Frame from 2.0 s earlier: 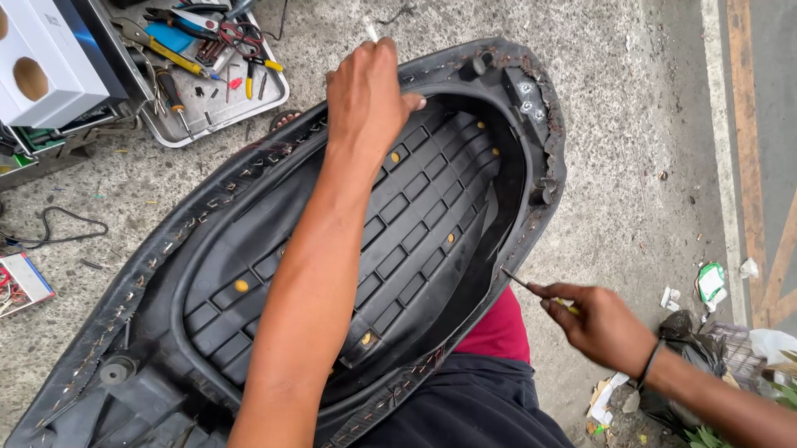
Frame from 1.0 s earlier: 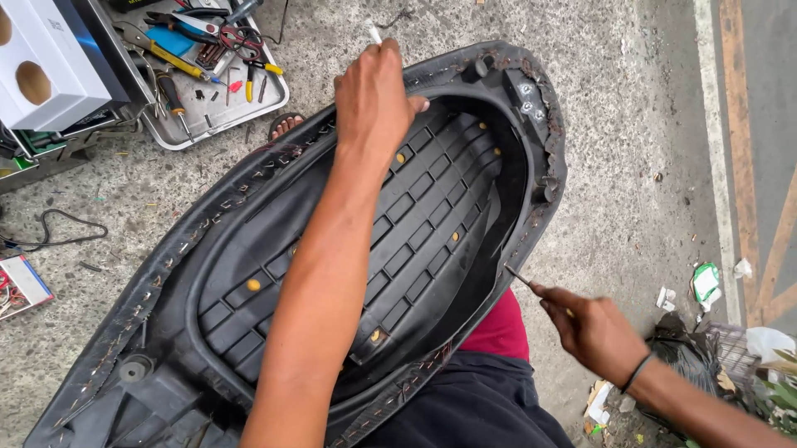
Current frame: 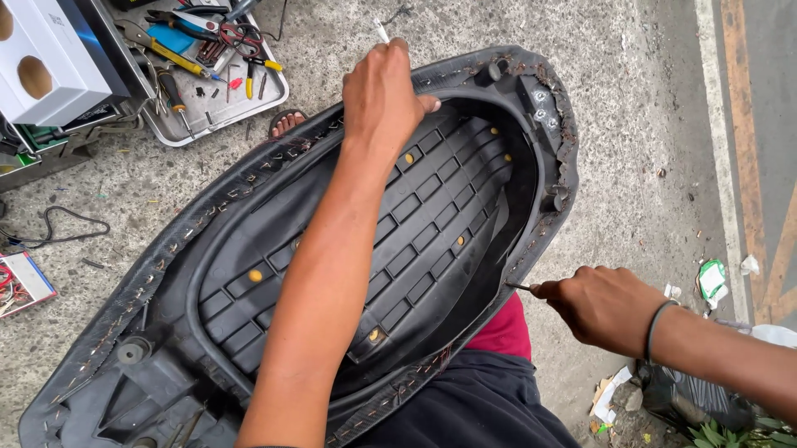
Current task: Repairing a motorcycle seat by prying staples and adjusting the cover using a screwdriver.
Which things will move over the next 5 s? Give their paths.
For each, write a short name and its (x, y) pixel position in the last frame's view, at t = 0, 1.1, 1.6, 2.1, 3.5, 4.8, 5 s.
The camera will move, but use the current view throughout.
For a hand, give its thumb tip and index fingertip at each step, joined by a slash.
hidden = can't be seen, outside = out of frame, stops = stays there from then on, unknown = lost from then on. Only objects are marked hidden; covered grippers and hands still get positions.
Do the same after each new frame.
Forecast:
yellow and black screwdriver: (554, 294) (550, 320) (536, 302) (550, 329) (541, 316) stops
white cigarette: (382, 32) (375, 29) (391, 29) (379, 28) (365, 24) hidden hidden
left hand: (434, 101)/(398, 65) (431, 101)/(393, 70) (438, 93)/(409, 56) (435, 97)/(394, 56) (423, 92)/(383, 57) (441, 95)/(408, 48) (435, 91)/(399, 43)
right hand: (548, 296)/(540, 295) (553, 332)/(534, 310) (554, 308)/(549, 324) (551, 343)/(540, 320) (540, 326)/(526, 307) (529, 318)/(527, 324) (539, 327)/(521, 316)

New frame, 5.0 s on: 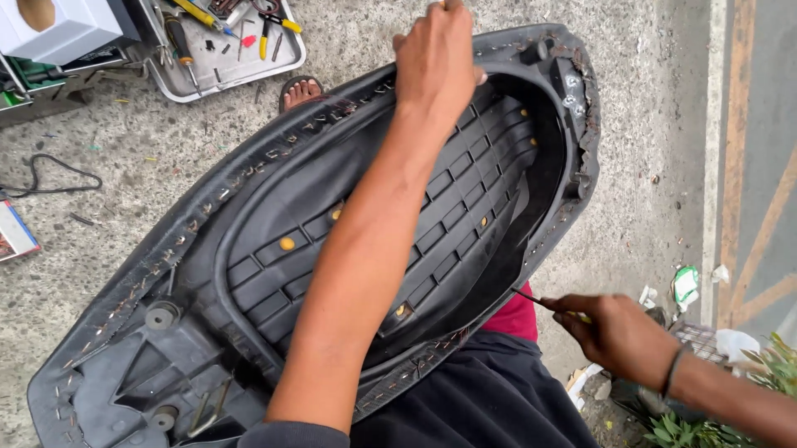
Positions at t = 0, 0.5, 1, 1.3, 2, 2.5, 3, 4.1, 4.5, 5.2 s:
yellow and black screwdriver: (560, 310) (558, 317) (567, 323) (572, 318) (556, 313) (560, 317) (550, 333) (545, 328) (540, 327) (538, 323)
left hand: (480, 71)/(452, 15) (483, 76)/(446, 15) (480, 80)/(445, 42) (479, 78)/(441, 41) (474, 69)/(439, 29) (468, 70)/(432, 42) (471, 78)/(435, 44) (474, 75)/(438, 44) (470, 65)/(447, 12) (471, 75)/(448, 31)
right hand: (559, 318)/(540, 307) (557, 326)/(546, 304) (566, 334)/(556, 311) (574, 331)/(562, 310) (552, 321)/(537, 309) (559, 330)/(544, 306) (553, 346)/(533, 326) (541, 336)/(532, 326) (537, 344)/(522, 324) (532, 326)/(562, 340)

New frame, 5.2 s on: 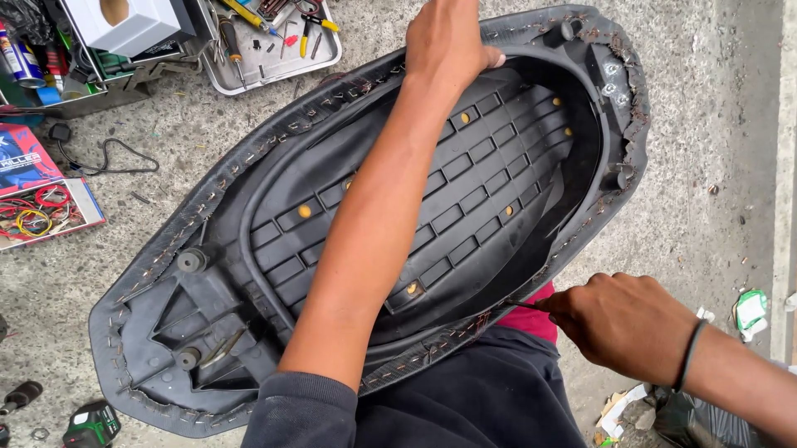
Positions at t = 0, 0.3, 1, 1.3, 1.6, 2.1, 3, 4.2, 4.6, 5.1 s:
black motorcycle seat: (371, 209) (373, 211) (385, 206) (423, 187) (421, 191) (419, 191) (398, 217) (381, 218) (386, 221) (393, 222)
yellow and black screwdriver: (554, 311) (553, 311) (543, 346) (595, 299) (565, 267) (570, 222) (577, 292) (564, 287) (571, 317) (569, 297)
left hand: (496, 60)/(472, 14) (497, 59)/(470, 15) (495, 56)/outside (495, 31)/outside (442, 69)/outside (449, 41)/outside (449, 50)/outside (460, 56)/outside (441, 56)/outside (455, 55)/(409, 17)
right hand: (547, 313)/(580, 330) (548, 313)/(579, 328) (530, 363)/(535, 337) (562, 300)/(574, 322) (523, 266)/(551, 269) (545, 226)/(554, 224) (596, 312)/(567, 275) (560, 294)/(549, 281) (581, 344)/(565, 306) (591, 302)/(560, 281)

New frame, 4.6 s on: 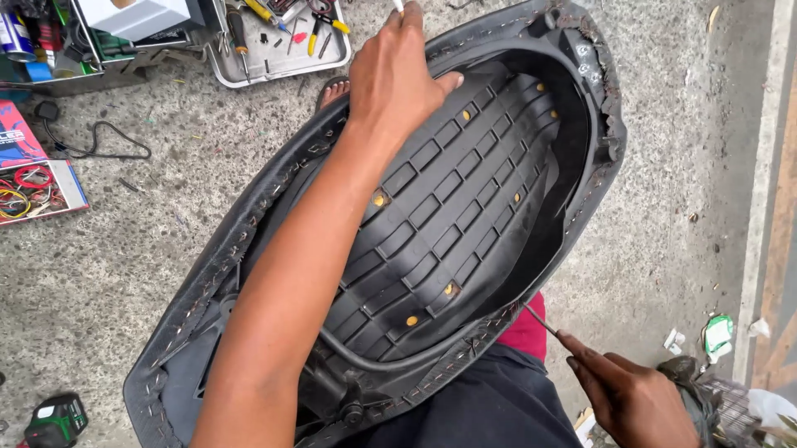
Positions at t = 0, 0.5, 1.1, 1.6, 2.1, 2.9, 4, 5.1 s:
yellow and black screwdriver: (567, 341) (566, 322) (531, 300) (552, 345) (566, 320) (559, 342) (508, 316) (549, 344)
white cigarette: (398, 5) hidden hidden hidden hidden (424, 14) hidden (418, 10)
left hand: (461, 77)/(412, 7) (474, 76)/(433, 36) (483, 77)/(445, 47) (477, 76)/(431, 19) (476, 79)/(435, 36) (476, 76)/(436, 8) (475, 73)/(454, 28) (475, 75)/(432, 22)
right hand: (575, 369)/(562, 330) (588, 329)/(558, 305) (552, 298)/(547, 305) (549, 367)/(547, 330) (567, 325)/(551, 314) (562, 364)/(552, 330) (535, 321)/(540, 332) (546, 366)/(538, 327)

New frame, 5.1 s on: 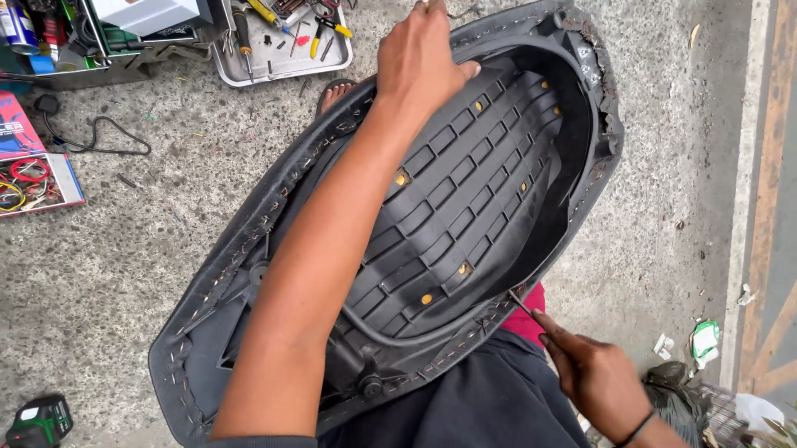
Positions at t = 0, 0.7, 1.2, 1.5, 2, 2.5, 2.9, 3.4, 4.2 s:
yellow and black screwdriver: (548, 327) (551, 313) (552, 326) (550, 319) (536, 332) (541, 331) (529, 315) (530, 329) (533, 343)
white cigarette: (425, 3) hidden hidden hidden hidden hidden hidden hidden outside
left hand: (477, 67)/(438, 15) (473, 63)/(440, 23) (471, 61)/(440, 11) (471, 64)/(436, 24) (462, 58)/(422, 19) (472, 64)/(438, 12) (474, 63)/(451, 8) (475, 52)/(455, 4) (467, 42)/outside
right hand: (545, 349)/(537, 312) (569, 328)/(540, 295) (563, 346)/(544, 312) (560, 325)/(553, 319) (540, 358)/(532, 322) (558, 339)/(541, 326) (556, 316)/(560, 331) (533, 341)/(522, 324) (534, 357)/(527, 324)

